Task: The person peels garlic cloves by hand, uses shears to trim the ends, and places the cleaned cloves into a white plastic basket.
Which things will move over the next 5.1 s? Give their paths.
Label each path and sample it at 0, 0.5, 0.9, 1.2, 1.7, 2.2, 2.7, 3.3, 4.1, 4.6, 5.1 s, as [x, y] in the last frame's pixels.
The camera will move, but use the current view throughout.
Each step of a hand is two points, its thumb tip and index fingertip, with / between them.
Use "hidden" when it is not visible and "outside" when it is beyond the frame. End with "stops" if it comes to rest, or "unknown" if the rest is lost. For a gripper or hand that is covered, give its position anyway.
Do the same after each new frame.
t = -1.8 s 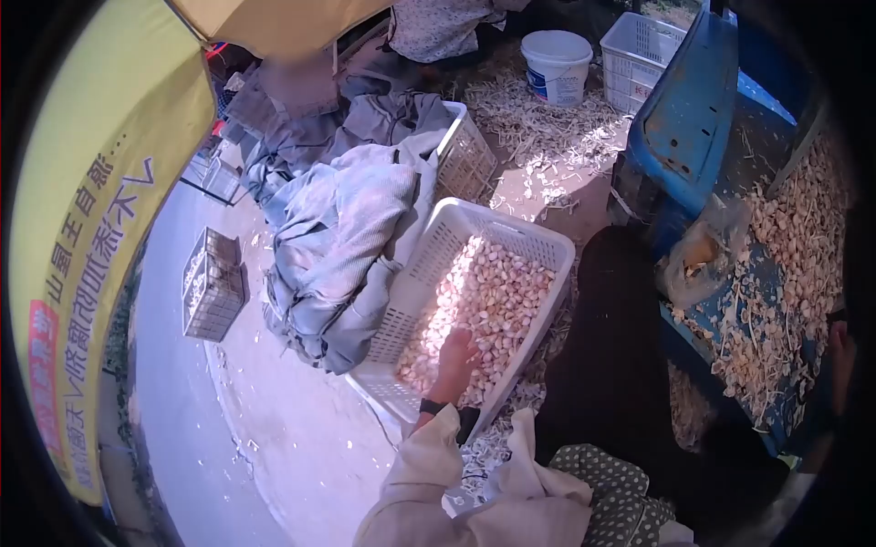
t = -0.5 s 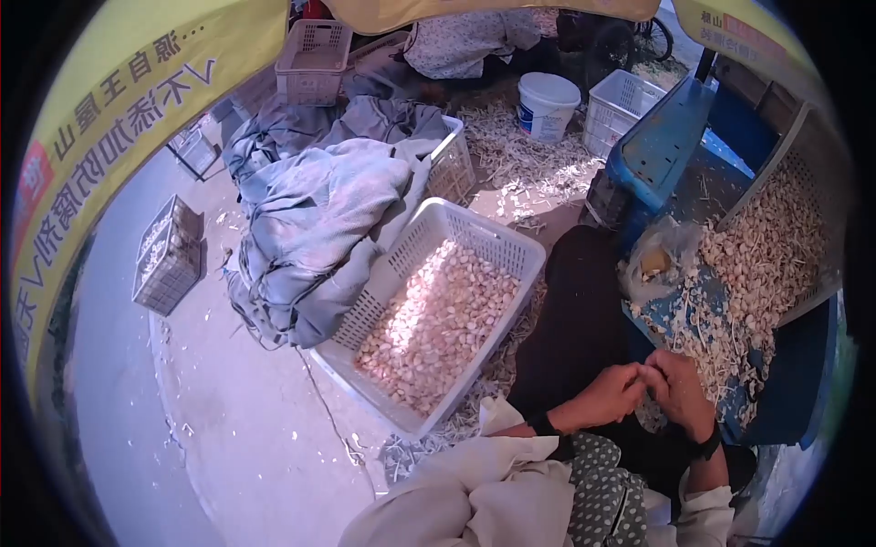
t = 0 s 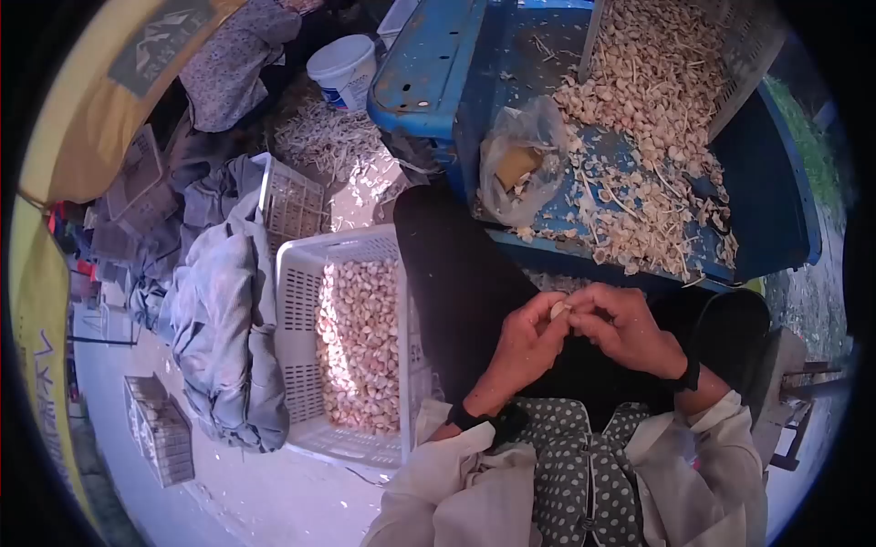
black-handled metal shears: hidden [705, 195] [712, 188] [645, 202] [657, 159] [636, 154] [571, 108] [581, 97] [542, 99] [617, 136] [631, 178]
handful of garlic cloves: [558, 310] [614, 221] [617, 175] [613, 185] [621, 195] [598, 184] [589, 178] [573, 170] [572, 175] [592, 164] [594, 167]
left hand: [567, 317]/[574, 312] [618, 220]/[618, 218] [622, 175]/[619, 173] [618, 190]/[616, 183] [623, 193]/[623, 190] [588, 167]/[602, 175] [594, 179]/[594, 176] [565, 151]/[577, 158] [565, 149]/[576, 151] [600, 160]/[601, 159] [602, 167]/[600, 168]
right hand: [576, 320]/[571, 309] [725, 214]/[720, 205] [708, 205]/[721, 204] [647, 220]/[668, 207] [654, 176]/[667, 175] [629, 168]/[644, 168] [571, 120]/[586, 124] [570, 116]/[584, 116] [556, 107]/[562, 103] [604, 161]/[609, 160] [636, 197]/[656, 184]

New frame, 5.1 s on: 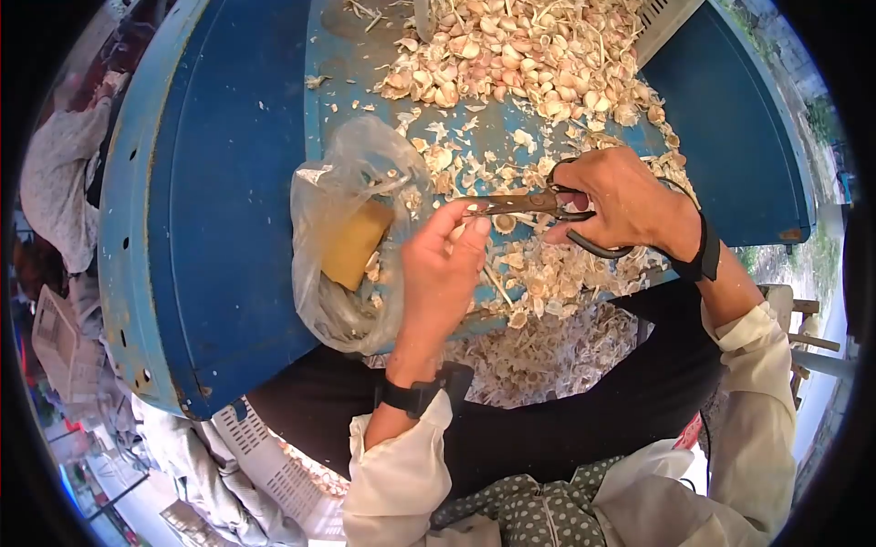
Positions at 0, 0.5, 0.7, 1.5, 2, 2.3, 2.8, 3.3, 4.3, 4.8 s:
black-handled metal shears: [541, 204] [453, 113] [447, 112] [396, 96] [470, 141] [503, 107] [417, 69] [519, 169] [502, 192] [527, 198]
handful of garlic cloves: [472, 216] [463, 257] [464, 256] [487, 266] [472, 247] [470, 249] [453, 250] [474, 221] [479, 265] [470, 240]
left hand: [485, 217]/[482, 207] [465, 218]/[475, 211] [450, 203]/[471, 212] [486, 247]/[509, 218] [450, 204]/[467, 192] [452, 218]/[466, 201] [441, 216]/[452, 207] [494, 220]/[474, 188] [470, 224]/[485, 220] [459, 217]/[465, 202]
right hand: [556, 239]/[587, 200] [458, 145]/[479, 127] [448, 144]/[465, 136] [424, 115]/[426, 104] [479, 191]/[494, 166] [479, 173]/[494, 164] [441, 89]/[454, 79] [484, 188]/[507, 198] [499, 239]/[511, 217] [542, 236]/[569, 204]

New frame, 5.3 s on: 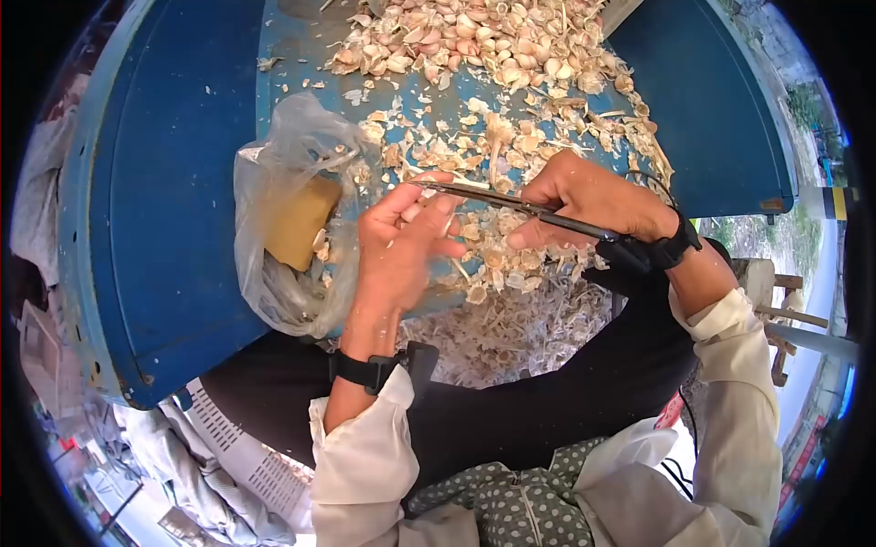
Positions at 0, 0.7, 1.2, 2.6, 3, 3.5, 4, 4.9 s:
black-handled metal shears: [520, 205] [389, 34] [427, 83] [468, 62] [467, 138] [496, 169] [400, 64] [467, 92]
handful of garlic cloves: hidden hidden hidden hidden [395, 163] [416, 173] [380, 195] [398, 202]
left hand: [448, 196]/[444, 177] [235, 430]/[231, 427] [340, 480]/[327, 429] [461, 210]/[453, 179] [395, 162]/[409, 150] [411, 180]/[425, 158] [361, 155]/[399, 154] [367, 159]/[396, 170]
right hand: [519, 243]/[558, 226] [408, 51]/[414, 44] [432, 122]/[442, 115] [470, 95]/[486, 86] [462, 196]/[493, 161] [488, 216]/[523, 225] [418, 86]/[424, 76] [478, 111]/[490, 99]

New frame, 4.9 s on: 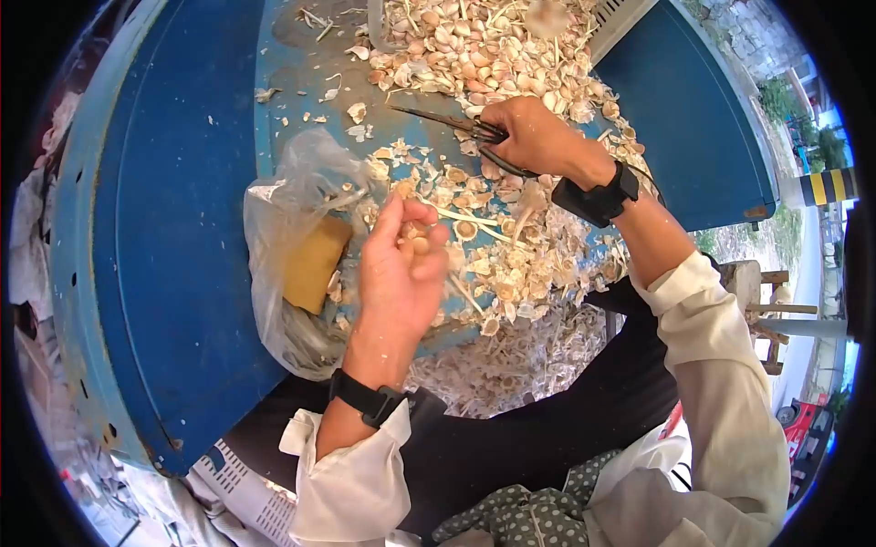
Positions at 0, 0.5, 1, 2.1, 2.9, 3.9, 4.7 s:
black-handled metal shears: [472, 129] [474, 154] [458, 181] [531, 136] [537, 154] [545, 236] [459, 194]
handful of garlic cloves: [416, 242] [436, 247] [454, 255] [467, 271] [456, 257] [463, 242] hidden
left hand: [382, 199]/[413, 210] [438, 207]/[448, 202] [460, 213]/[469, 206] [458, 220]/[481, 232] [447, 219]/[465, 218] [490, 244]/[484, 229] [460, 226]/[480, 220]
right hand: [484, 147]/[494, 135] [501, 173]/[507, 161] [485, 214]/[501, 196] [532, 166]/[548, 165] [546, 179]/[559, 171] [549, 271]/[578, 245] [480, 235]/[509, 216]

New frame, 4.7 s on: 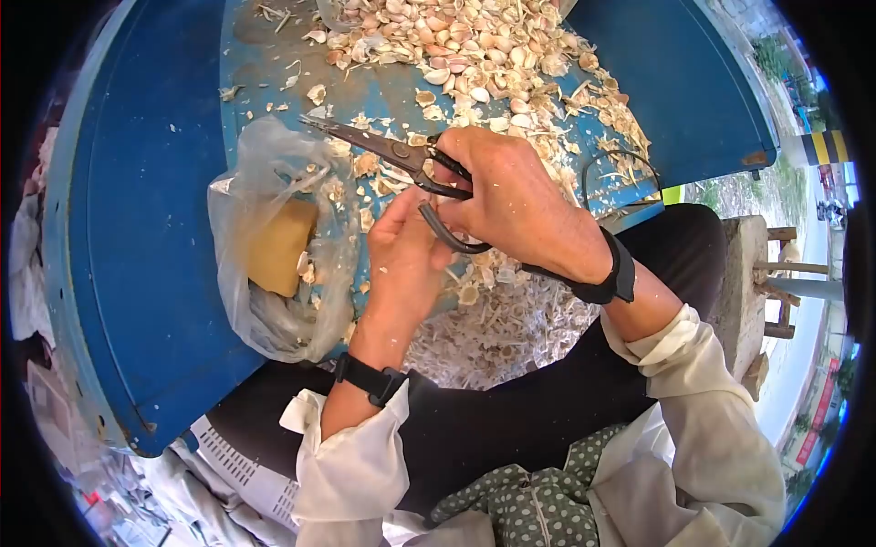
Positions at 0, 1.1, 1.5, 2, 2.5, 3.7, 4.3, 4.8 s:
black-handled metal shears: [408, 159] [516, 200] [420, 52] [434, 144] [503, 189] hidden hidden hidden
handful of garlic cloves: hidden [432, 192] [407, 221] [423, 179] [412, 204] hidden hidden hidden
left hand: [417, 192]/[441, 184] [423, 187]/[437, 170] [376, 178]/[411, 180] [401, 189]/[416, 165] [410, 205]/[419, 170] [305, 487]/[284, 481] [275, 439]/[264, 441] [342, 462]/[319, 452]
right hand: [435, 199]/[464, 175] [507, 240]/[551, 234] [439, 65]/[445, 56] [444, 188]/[461, 154] [514, 234]/[554, 191] unknown

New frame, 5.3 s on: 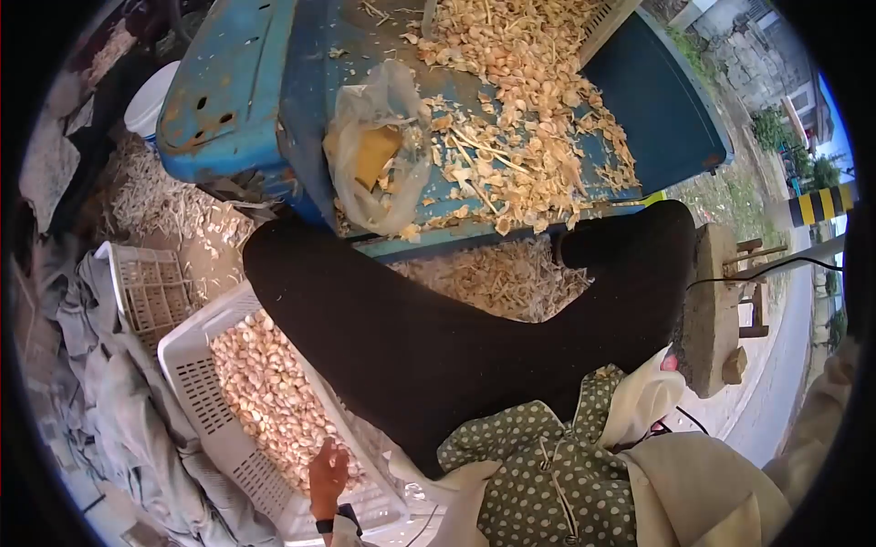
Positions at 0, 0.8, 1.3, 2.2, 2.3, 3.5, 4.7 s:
black-handled metal shears: hidden [566, 108] [556, 103] [577, 132] [583, 134] [613, 107] [610, 107]
left hand: [343, 454]/[329, 441] [525, 271]/[522, 281] [546, 123]/[540, 112] [544, 114]/[536, 109] [550, 115]/[544, 111] [556, 110]/[551, 114] [511, 88]/[502, 90]

